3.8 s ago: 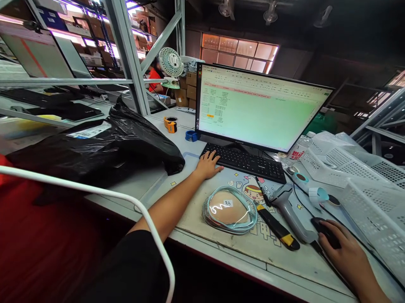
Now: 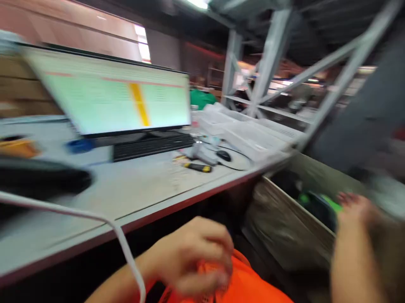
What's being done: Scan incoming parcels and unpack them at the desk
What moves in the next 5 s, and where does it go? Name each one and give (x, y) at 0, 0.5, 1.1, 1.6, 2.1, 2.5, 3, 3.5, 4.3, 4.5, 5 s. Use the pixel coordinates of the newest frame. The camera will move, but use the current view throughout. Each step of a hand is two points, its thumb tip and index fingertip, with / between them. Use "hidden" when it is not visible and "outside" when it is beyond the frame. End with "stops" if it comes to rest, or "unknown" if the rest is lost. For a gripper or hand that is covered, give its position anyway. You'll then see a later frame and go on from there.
small black plastic mailer: hidden (13, 181) (114, 151) (149, 192) (143, 193) (126, 194) (117, 191) (117, 191) (117, 191) (117, 191) (122, 196)
gray barcode scanner: (204, 153) (204, 153) (204, 153) (204, 155) (202, 155) (205, 158) (205, 158) (203, 155) (195, 163) (194, 154) (202, 155)
left hand: (227, 289)/(234, 289) outside (52, 120)/(37, 114) (128, 158)/(124, 162) (112, 162)/(104, 165) (173, 189)/(171, 175) (167, 190)/(162, 174) (193, 194)/(182, 183) (191, 200)/(193, 192) (187, 195)/(191, 189) (149, 199)/(137, 180)

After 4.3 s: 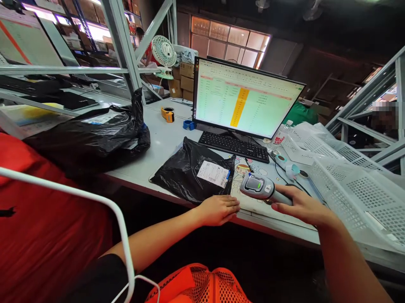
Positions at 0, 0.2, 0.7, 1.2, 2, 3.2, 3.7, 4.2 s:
small black plastic mailer: (193, 173) (193, 173) (192, 175) (192, 175) (193, 165) (194, 182) (189, 181) (182, 193)
yellow and white soft packet: hidden hidden hidden hidden hidden hidden (193, 178) (187, 185)
gray barcode scanner: (261, 189) (262, 174) (270, 179) (270, 184) stops
left hand: (235, 218)/(241, 211) (236, 214)/(242, 209) (205, 189)/(205, 168) (204, 187)/(205, 167) (173, 159)/(176, 161) (200, 173)/(201, 170) (202, 192)/(197, 197) (147, 229)/(149, 224)
right hand: (270, 206)/(262, 195) (266, 184)/(266, 176) (268, 168)/(272, 164) (253, 159)/(253, 157) (262, 198)/(261, 188) (229, 169)/(225, 161) (192, 168)/(195, 160) (200, 158)/(200, 158)

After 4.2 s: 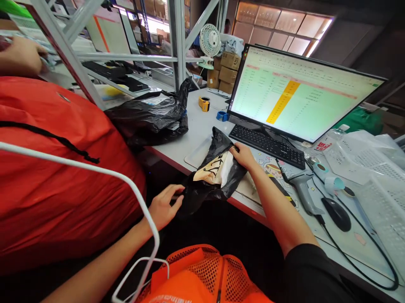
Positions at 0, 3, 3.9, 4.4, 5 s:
yellow and white soft packet: (215, 169) (222, 163) (219, 165) stops
gray barcode scanner: (304, 193) (304, 193) (280, 197) (301, 180) (299, 180)
left hand: (179, 197)/(181, 194) (253, 183)/(256, 167) (243, 199)/(246, 164) (241, 197)/(243, 163) (238, 189)/(239, 163)
right hand: (230, 146)/(230, 147) (390, 211)/(402, 201) (287, 212)/(288, 215) (298, 184)/(304, 183) (280, 156)/(280, 152)

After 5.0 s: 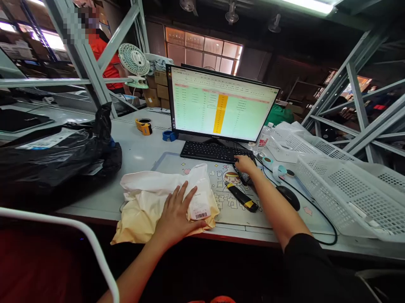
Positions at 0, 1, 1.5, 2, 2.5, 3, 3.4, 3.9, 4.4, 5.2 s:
large black plastic mailer: (51, 164) hidden hidden (110, 163) (163, 199) (164, 211) (164, 211) (164, 211) (164, 211) (173, 183)
gray barcode scanner: (246, 177) (246, 177) (246, 177) (246, 177) (258, 181) (215, 231) (218, 212) (258, 179) (259, 193) (259, 193)

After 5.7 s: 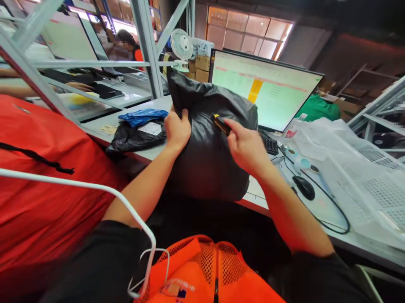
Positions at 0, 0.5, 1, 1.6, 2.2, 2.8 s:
large black plastic mailer: (209, 139) (201, 162) (205, 173) (201, 173) (195, 171) (199, 177)
black and yellow utility knife: (222, 125) (262, 178) (262, 178) (261, 179) (261, 179) hidden
left hand: (185, 113)/(183, 109) (174, 140)/(166, 135) (207, 156)/(209, 152) (209, 162)/(206, 166) (226, 165)/(214, 177) (175, 224)/(158, 246)
right hand: (243, 136)/(237, 122) (268, 191)/(263, 180) (242, 158)/(238, 153) (210, 157)/(212, 149) (209, 145)/(207, 144) (225, 136)/(226, 136)

